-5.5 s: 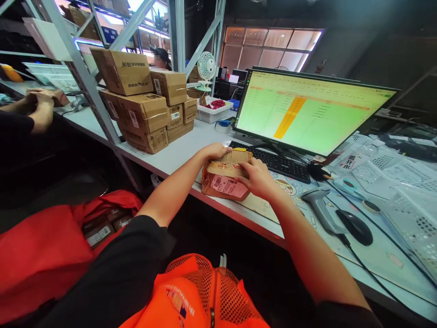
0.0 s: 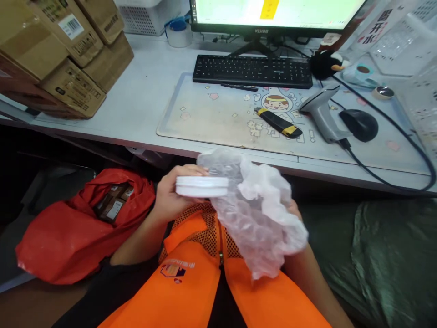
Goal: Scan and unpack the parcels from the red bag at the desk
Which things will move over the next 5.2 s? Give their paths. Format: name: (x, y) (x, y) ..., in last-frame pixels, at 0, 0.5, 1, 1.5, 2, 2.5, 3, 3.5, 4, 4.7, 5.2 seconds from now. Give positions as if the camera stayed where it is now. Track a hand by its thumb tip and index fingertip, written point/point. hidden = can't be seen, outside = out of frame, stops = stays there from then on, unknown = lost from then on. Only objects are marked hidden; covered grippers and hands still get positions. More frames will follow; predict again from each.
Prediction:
round white cosmetic jar: (202, 186) (198, 133) (224, 106) (232, 110) (233, 114) (249, 87) (249, 78) (249, 84) (258, 80) (245, 75) (265, 112)
grey barcode scanner: (325, 115) (325, 115) (325, 115) (324, 103) (295, 100) (342, 105) stops
left hand: (205, 198)/(200, 179) (192, 131)/(194, 130) (223, 100)/(214, 99) (231, 107)/(219, 110) (234, 110)/(221, 112) (254, 95)/(241, 90) (259, 82)/(262, 63) (231, 42)/(236, 63) (256, 67)/(251, 71) (240, 58)/(254, 52) (275, 127)/(297, 77)

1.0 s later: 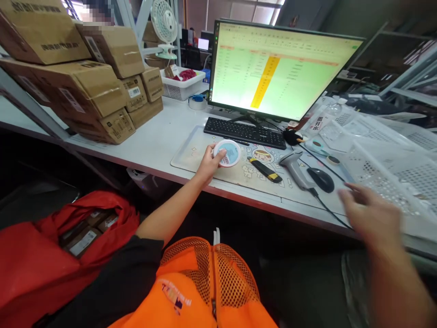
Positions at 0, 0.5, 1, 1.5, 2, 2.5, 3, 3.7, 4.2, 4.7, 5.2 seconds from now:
round white cosmetic jar: (227, 153) (231, 156) (232, 159) (244, 144) (244, 139) (244, 142) (250, 141) (242, 137) (255, 161) (235, 137) (236, 140)
grey barcode scanner: (296, 170) (294, 161) (274, 156) (303, 165) stops
left hand: (227, 149)/(221, 147) (231, 154)/(222, 154) (233, 156)/(223, 156) (247, 149)/(239, 145) (251, 143)/(252, 132) (234, 119)/(236, 129) (249, 135)/(246, 135) (239, 128)/(247, 126) (262, 172)/(273, 145) (243, 136)/(243, 135) (237, 127)/(243, 129)
right hand: (329, 186)/(333, 179) (286, 167)/(294, 169) (272, 168)/(275, 168) (264, 146)/(264, 142) (250, 132)/(238, 133) (246, 139)/(249, 127) (262, 132)/(248, 132) (244, 137)/(232, 130) (272, 138)/(241, 157) (266, 144)/(264, 138) (237, 135)/(234, 136)

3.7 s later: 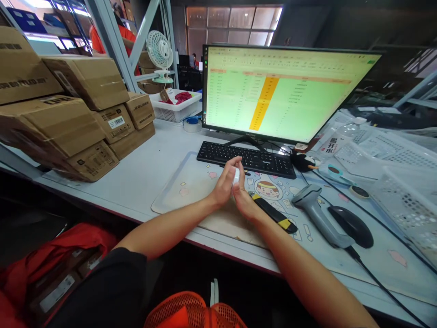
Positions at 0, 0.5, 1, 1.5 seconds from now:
round white cosmetic jar: (236, 176) (255, 212) (229, 172) (230, 177)
left hand: (231, 167)/(242, 160) (265, 230)/(277, 196) (238, 173)/(238, 169) (229, 164)/(237, 163)
right hand: (237, 180)/(224, 164) (275, 182)/(237, 199) (268, 175)/(265, 166) (230, 171)/(229, 169)

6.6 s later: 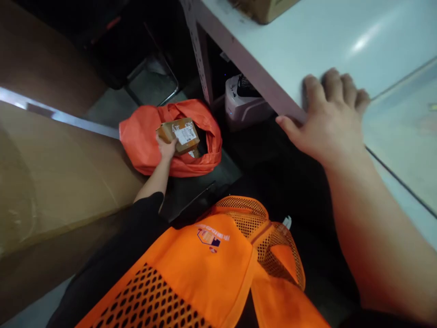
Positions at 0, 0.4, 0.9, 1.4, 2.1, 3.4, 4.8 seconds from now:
cardboard parcel with orange tape: (179, 137) (223, 101) outside outside outside hidden outside
left hand: (177, 138)/(157, 133) (178, 149)/(175, 96) outside outside outside unknown

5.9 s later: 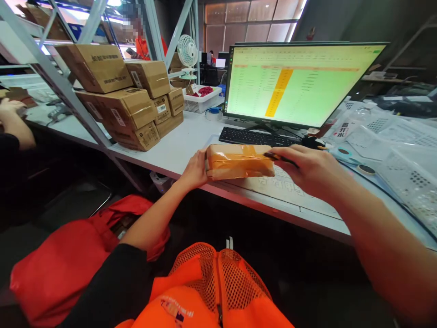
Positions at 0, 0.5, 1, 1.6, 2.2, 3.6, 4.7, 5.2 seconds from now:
cardboard parcel with orange tape: (240, 162) (236, 160) (227, 156) (231, 159) (235, 160) (230, 157) hidden (271, 200)
black and yellow utility knife: (283, 159) (249, 162) (289, 172) (279, 181) stops
left hand: (214, 175)/(211, 149) (222, 172)/(219, 146) (211, 171)/(204, 149) (209, 172)/(205, 143) (234, 167)/(234, 150) (225, 154)/(234, 141) unknown
right hand: (277, 162)/(267, 152) (258, 164)/(249, 163) (287, 178)/(285, 174) (229, 148)/(242, 152) (230, 148)/(243, 150) (240, 125)/(245, 135) (299, 141)/(267, 135) (328, 292)/(336, 221)

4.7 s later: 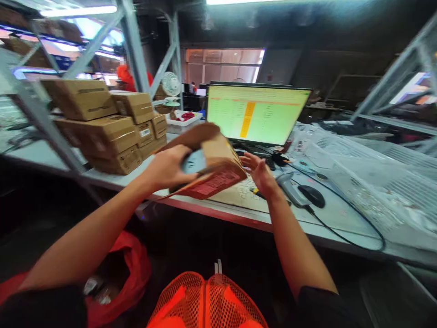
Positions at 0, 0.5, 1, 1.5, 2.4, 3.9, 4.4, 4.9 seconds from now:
grey barcode scanner: (291, 189) (291, 189) (291, 189) (291, 189) (285, 182) (282, 170) (279, 171) (277, 173)
white and blue Sbeauty box: hidden hidden hidden (220, 168) (235, 161) (225, 186) (216, 184) (212, 180)
right hand: (260, 157)/(238, 153) (294, 286)/(296, 221) unknown

